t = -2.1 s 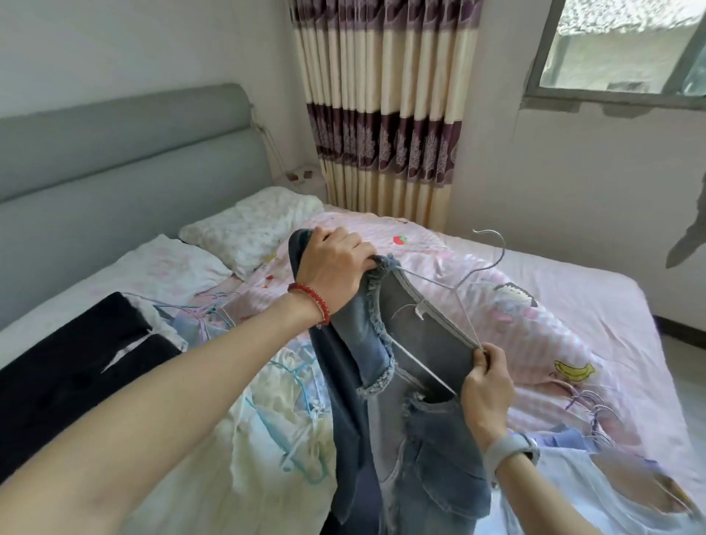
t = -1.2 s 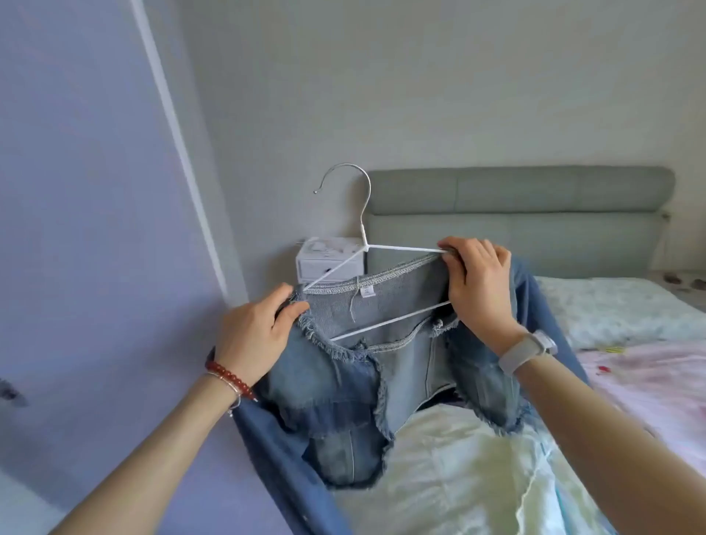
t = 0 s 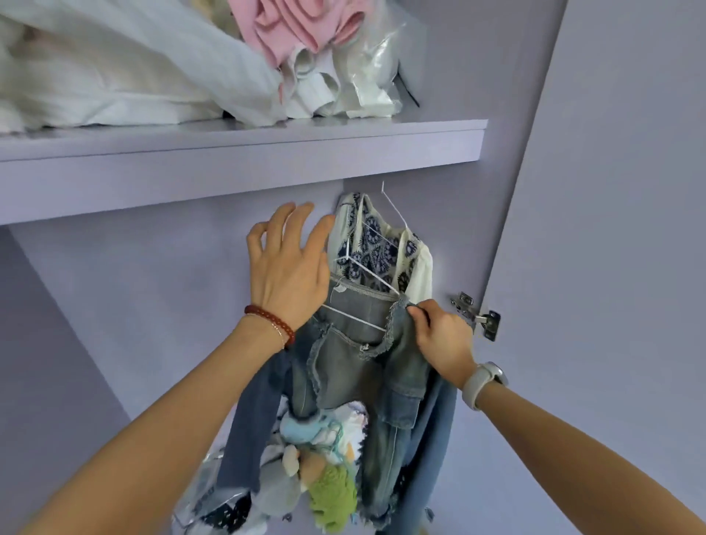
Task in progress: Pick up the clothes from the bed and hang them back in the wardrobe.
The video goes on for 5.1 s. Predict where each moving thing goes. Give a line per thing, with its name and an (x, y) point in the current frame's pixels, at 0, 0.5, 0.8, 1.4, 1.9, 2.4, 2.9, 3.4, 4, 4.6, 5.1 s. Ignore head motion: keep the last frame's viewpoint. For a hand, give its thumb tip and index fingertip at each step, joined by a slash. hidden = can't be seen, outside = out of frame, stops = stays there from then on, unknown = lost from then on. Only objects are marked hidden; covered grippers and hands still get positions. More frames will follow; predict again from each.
denim jacket on hanger: (359, 381) (378, 298) (372, 301) (412, 368) stops
left hand: (312, 253)/(322, 217) (319, 215)/(321, 169) (317, 216)/(321, 170) (410, 342)/(417, 300) outside unknown
right hand: (411, 305)/(415, 308) (406, 230)/(409, 237) (401, 237)/(404, 245) (497, 366)/(500, 337) outside unknown

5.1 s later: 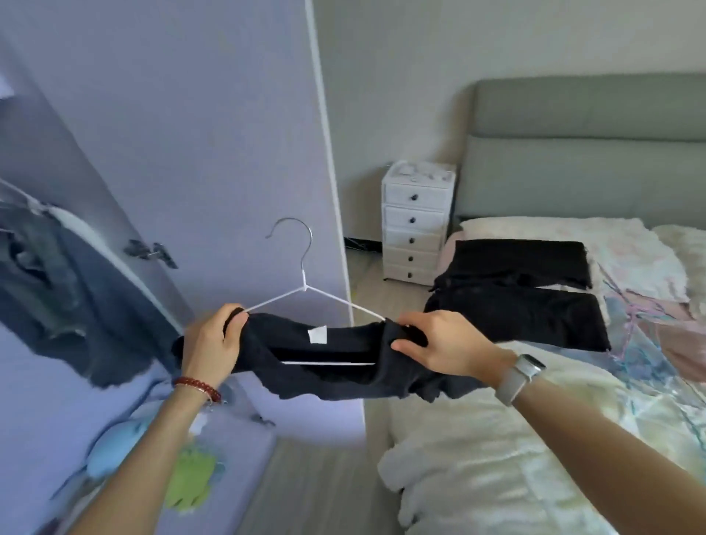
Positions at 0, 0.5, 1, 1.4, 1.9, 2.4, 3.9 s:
black collared top on hanger: (336, 370) (64, 407) outside (8, 272) outside stops
left hand: (237, 312)/(241, 315) outside outside outside outside (254, 357)/(253, 325) outside
right hand: (390, 335)/(390, 322) (111, 298)/(128, 296) outside (1, 216)/(19, 218) (55, 245)/(55, 219) (335, 357)/(341, 335) outside

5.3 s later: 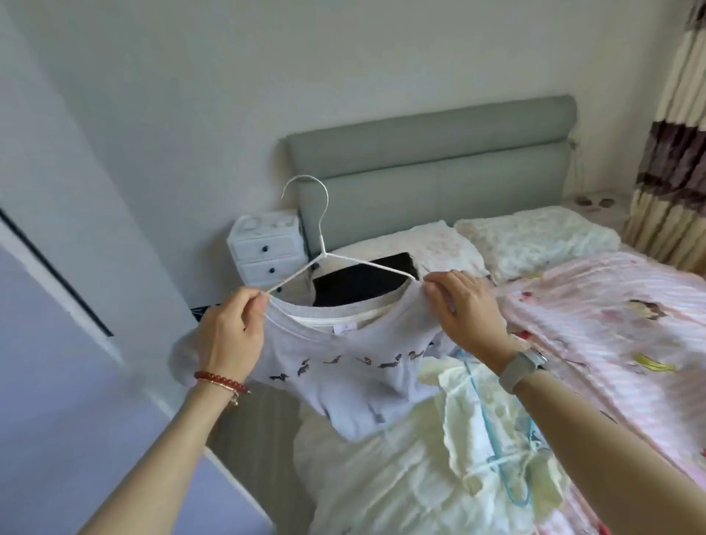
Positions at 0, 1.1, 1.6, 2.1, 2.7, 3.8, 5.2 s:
grey T-shirt with small dark figures on hanger: (353, 375) outside outside outside outside stops
right hand: (429, 281)/(429, 282) outside outside outside outside (560, 518)/(575, 500) outside

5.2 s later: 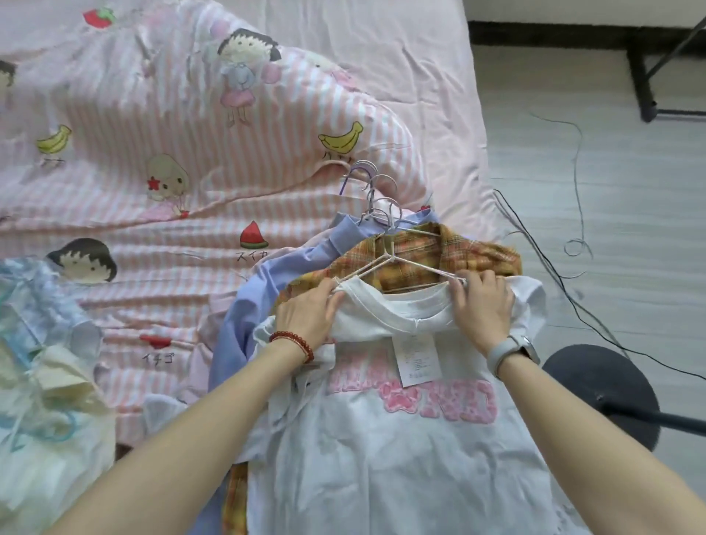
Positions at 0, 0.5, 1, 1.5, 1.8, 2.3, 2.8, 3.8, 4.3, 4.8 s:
white T-shirt with pink print on hanger: (408, 408) (319, 477) outside outside hidden hidden hidden hidden hidden hidden
left hand: (338, 286)/(332, 285) (205, 442)/(211, 438) outside unknown
right hand: (454, 281)/(460, 274) (380, 396)/(392, 401) outside unknown

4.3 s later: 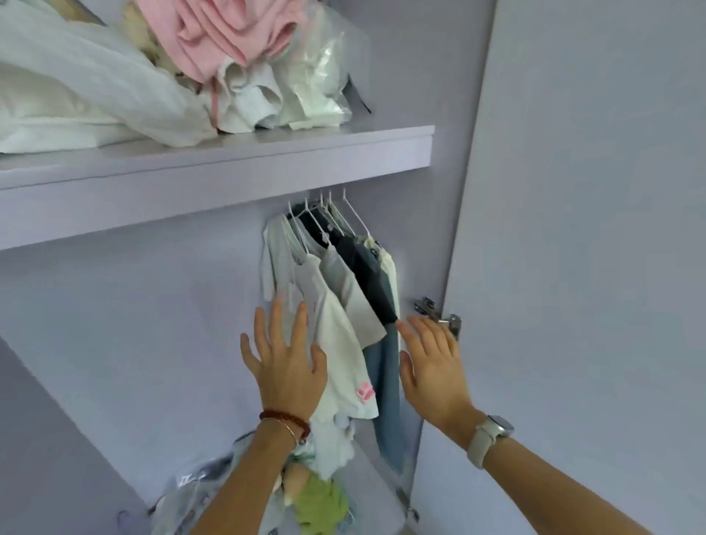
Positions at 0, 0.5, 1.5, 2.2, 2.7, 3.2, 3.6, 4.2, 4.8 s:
white T-shirt with sequin lettering on hanger: hidden hidden hidden hidden outside outside outside (265, 431) (290, 363)
left hand: (314, 342)/(303, 304) outside unknown
right hand: (406, 351)/(402, 328) outside unknown

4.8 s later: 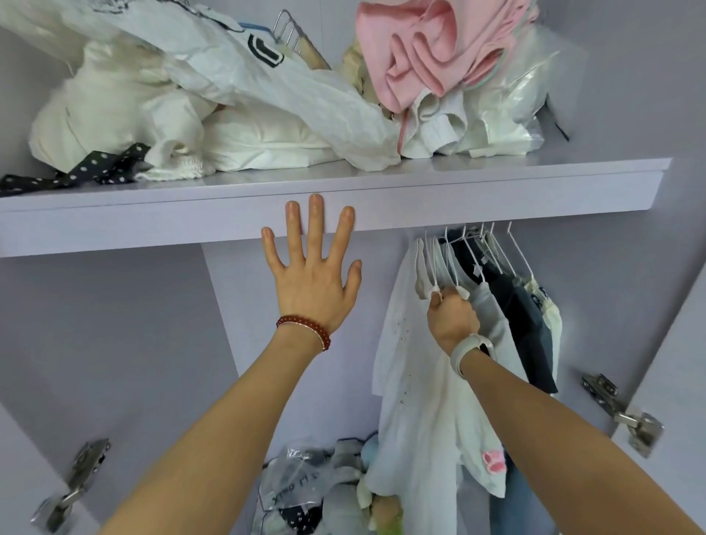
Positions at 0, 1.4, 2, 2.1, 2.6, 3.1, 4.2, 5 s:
orange plaid shirt on hanger: hidden hidden hidden hidden hidden hidden outside (374, 475)

